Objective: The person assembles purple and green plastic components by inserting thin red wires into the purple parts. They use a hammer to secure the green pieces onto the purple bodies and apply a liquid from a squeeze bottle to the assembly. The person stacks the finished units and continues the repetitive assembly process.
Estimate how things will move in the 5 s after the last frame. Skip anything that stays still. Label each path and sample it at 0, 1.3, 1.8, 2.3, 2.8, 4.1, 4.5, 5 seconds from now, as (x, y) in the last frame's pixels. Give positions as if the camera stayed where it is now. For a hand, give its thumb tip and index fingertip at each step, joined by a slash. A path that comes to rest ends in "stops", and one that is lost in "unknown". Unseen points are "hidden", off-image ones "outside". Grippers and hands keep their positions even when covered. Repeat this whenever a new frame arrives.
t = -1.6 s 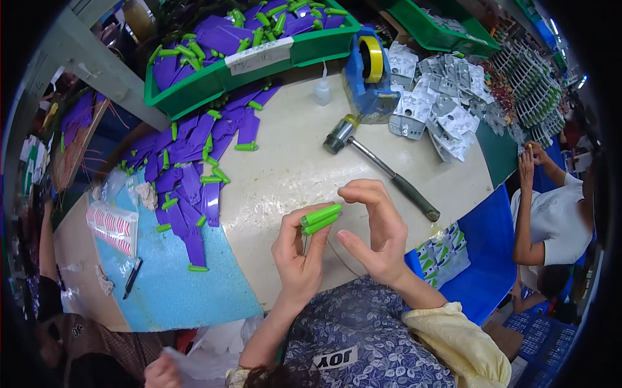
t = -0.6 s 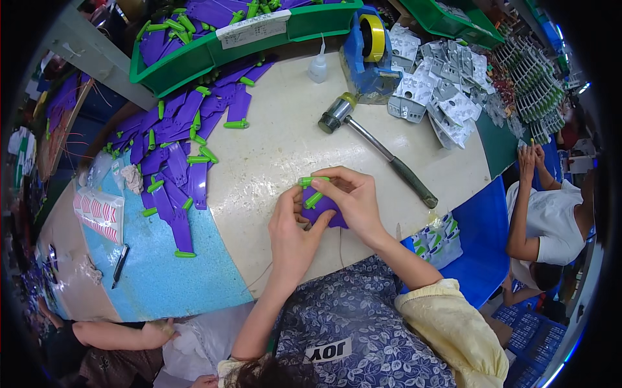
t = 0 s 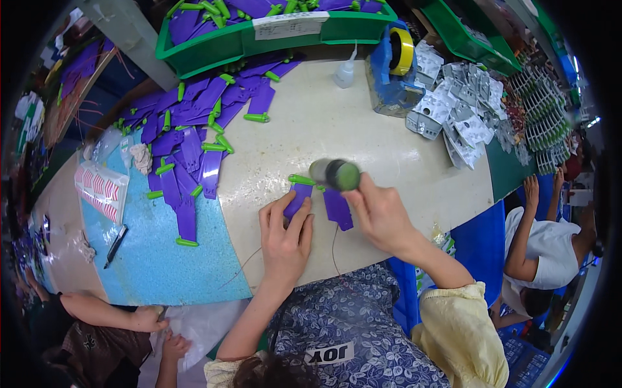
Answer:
mallet with dark green handle: (350, 186) (392, 181) (392, 181) (392, 181) hidden (404, 213) (418, 170) (408, 168)
small squeeze glue bottle: (345, 73) (345, 73) (345, 73) (350, 68) (331, 116) (312, 123) stops
purple blade with green tip and wire: (298, 197) (325, 237) (289, 224) (293, 236) (292, 237) (313, 189) (313, 189) (316, 176)
purple blade with green tip and wire: (337, 208) (337, 208) (337, 208) (337, 208) (337, 208) (361, 210) (359, 210) (327, 208)
left hand: (308, 219)/(309, 201) (326, 240)/(327, 228) (301, 229)/(298, 210) (298, 238)/(295, 222) (298, 225)/(288, 210) (356, 238)/(358, 218) (358, 218)/(343, 193) (327, 200)/(321, 178)
right hand: (343, 188)/(356, 187) (322, 247)/(324, 229) (343, 137)/(365, 96) (334, 72)/(356, 54) (318, 126)/(320, 105) (390, 218)/(397, 222) (409, 172)/(412, 180) (402, 170)/(406, 160)

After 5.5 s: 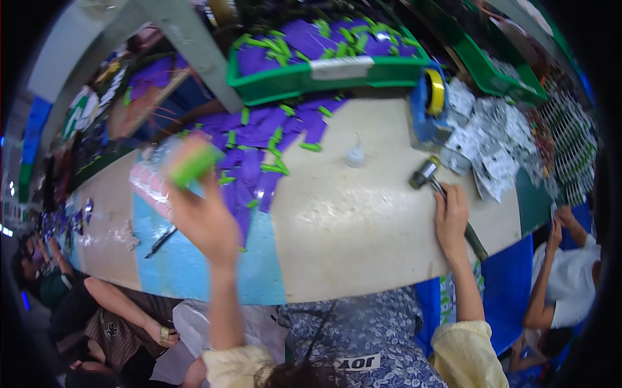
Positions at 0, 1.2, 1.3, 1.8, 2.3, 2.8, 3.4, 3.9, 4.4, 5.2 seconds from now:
small squeeze glue bottle: (356, 155) (381, 127) (384, 146) (323, 224) (326, 241) (342, 246) (355, 242) (402, 97) (392, 100) (392, 100)
crumpled white rag: (201, 169) (201, 169) (201, 169) (241, 166) (294, 205) (316, 210) (251, 181) (190, 177) (184, 184) (184, 184)
purple blade with green tip: hidden (319, 210) (344, 206) stops
left hand: (208, 161)/(197, 141) (321, 221)/(315, 201) (333, 212)/(328, 190) (218, 172)/(225, 156) (289, 201)/(296, 183) (308, 207)/(318, 194) (233, 174)/(245, 162) (193, 191)/(185, 176) (257, 199)/(236, 196) (262, 217)/(264, 212)
right hand: (439, 194)/(442, 187) (371, 132)/(380, 126) (373, 150)/(378, 141) (317, 237)/(314, 217) (317, 251)/(318, 238) (332, 251)/(328, 242) (348, 249)/(344, 236) (390, 99)/(401, 89) (269, 174)/(255, 154) (288, 203)/(286, 193)

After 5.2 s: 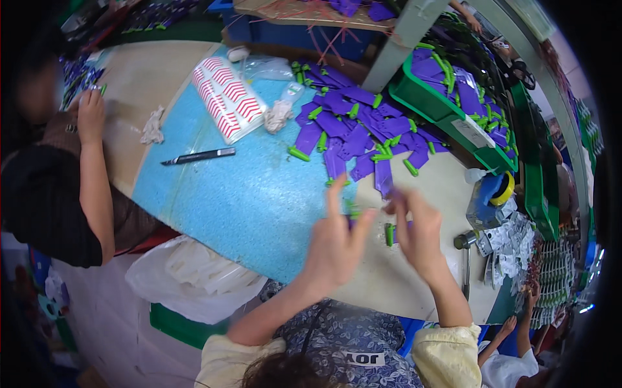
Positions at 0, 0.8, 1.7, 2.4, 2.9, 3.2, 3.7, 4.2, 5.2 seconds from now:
mallet with dark green handle: (466, 267) (466, 267) (466, 267) (466, 267) (466, 267) (466, 267) (466, 267) (466, 267) (488, 214)
large stack of purple and green blades: (350, 213) (303, 179) (363, 202) (360, 239) (333, 225) (369, 224) (391, 227) (369, 217) (389, 179)
small stack of purple and green blades: hidden hidden hidden (383, 264) (387, 201) (407, 257) (412, 238) (417, 220) (489, 229)
left hand: (365, 207)/(359, 201) (327, 170)/(328, 162) (373, 185)/(374, 176) (381, 232)/(374, 240) (349, 210)/(352, 215) (385, 206)/(387, 213) (390, 239)/(393, 221) (376, 195)/(382, 200) (397, 194)/(394, 168)
right hand: (388, 207)/(392, 199) (358, 151)/(372, 160) (373, 236)/(390, 217) (383, 254)/(390, 241) (376, 212)/(388, 198) (394, 252)/(404, 230) (427, 148)/(436, 144) (388, 233)/(401, 204) (489, 232)/(495, 220)

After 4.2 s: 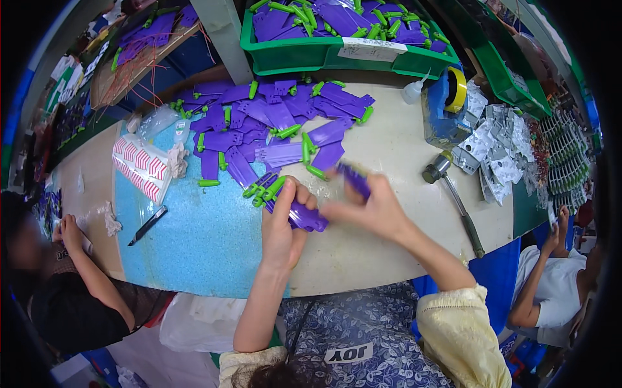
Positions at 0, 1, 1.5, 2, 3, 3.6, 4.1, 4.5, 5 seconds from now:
mallet with dark green handle: (455, 199) (448, 127) outside outside hidden hidden hidden hidden hidden
large stack of purple and green blades: (292, 207) (296, 156) (282, 178) (324, 195) (307, 186) (304, 209) (313, 190) (340, 198) (371, 247)
small stack of purple and green blades: (354, 180) (453, 146) (427, 168) (386, 201) (369, 192) (371, 146) (369, 179) (392, 238) (438, 205)
left hand: (285, 183)/(299, 181) (315, 165)/(298, 142) (299, 181)/(283, 160) (339, 179)/(344, 174) (331, 203)/(323, 178) (331, 203)/(332, 212) (320, 175)/(329, 164) (372, 204)/(366, 188) (379, 228)/(407, 243)
right hand: (321, 211)/(330, 171) (459, 147)/(459, 130) outside (357, 224)/(359, 199) (343, 217)/(338, 200) (365, 159)/(359, 137) (350, 209)/(351, 193) (386, 229)/(384, 197) (424, 215)/(421, 194)

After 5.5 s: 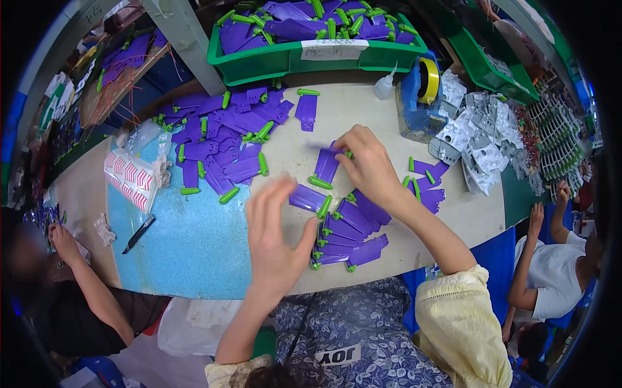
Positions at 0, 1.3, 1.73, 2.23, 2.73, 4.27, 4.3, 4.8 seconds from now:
stack of purple and green blades: hidden (301, 180) (300, 190) (292, 209) (287, 192) (303, 93) (302, 92) (337, 157)
left hand: (313, 219)/(307, 193) (302, 162)/(314, 157) (289, 173)/(316, 151) (275, 187)/(299, 194) (282, 164)/(306, 178) (305, 105)/(293, 96) (311, 105)/(298, 97) (363, 149)/(358, 145)
right hand: (335, 169)/(335, 157) (330, 200)/(331, 187) (327, 214)/(325, 213) (325, 209)/(339, 203) (331, 213)/(325, 186) (365, 135)/(364, 122) (361, 136)/(362, 124) (364, 186)/(378, 165)

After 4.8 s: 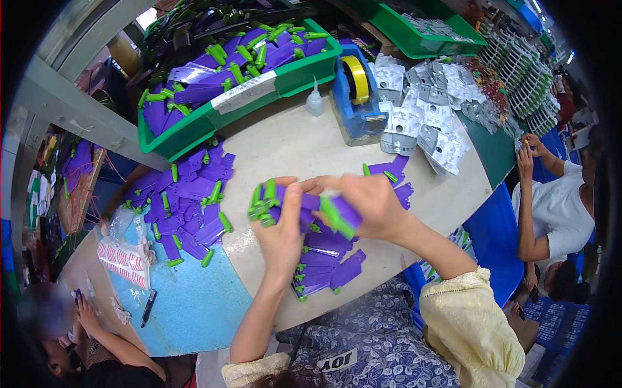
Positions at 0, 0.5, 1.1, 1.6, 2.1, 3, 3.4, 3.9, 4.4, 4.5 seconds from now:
stack of purple and green blades: (280, 205) (304, 248) (306, 212) stops
bundle of thin red wires: outside outside outside outside outside (182, 274) (191, 312) (180, 370) (371, 154) (374, 150)
left hand: (304, 186)/(302, 180) (292, 224)/(303, 214) (284, 259)/(306, 244) (232, 261)/(240, 249) (234, 252)/(239, 241) (138, 250)/(165, 199) (123, 291)/(144, 288) (117, 354)/(110, 334) (312, 205)/(315, 196) (298, 202)/(299, 188)
right hand: (320, 217)/(328, 192) (393, 195)/(382, 177) (293, 120)/(280, 107) outside outside (146, 239)/(166, 273) (229, 313)/(245, 328) (210, 334)/(204, 322) (367, 163)/(377, 156) (374, 152)/(380, 143)

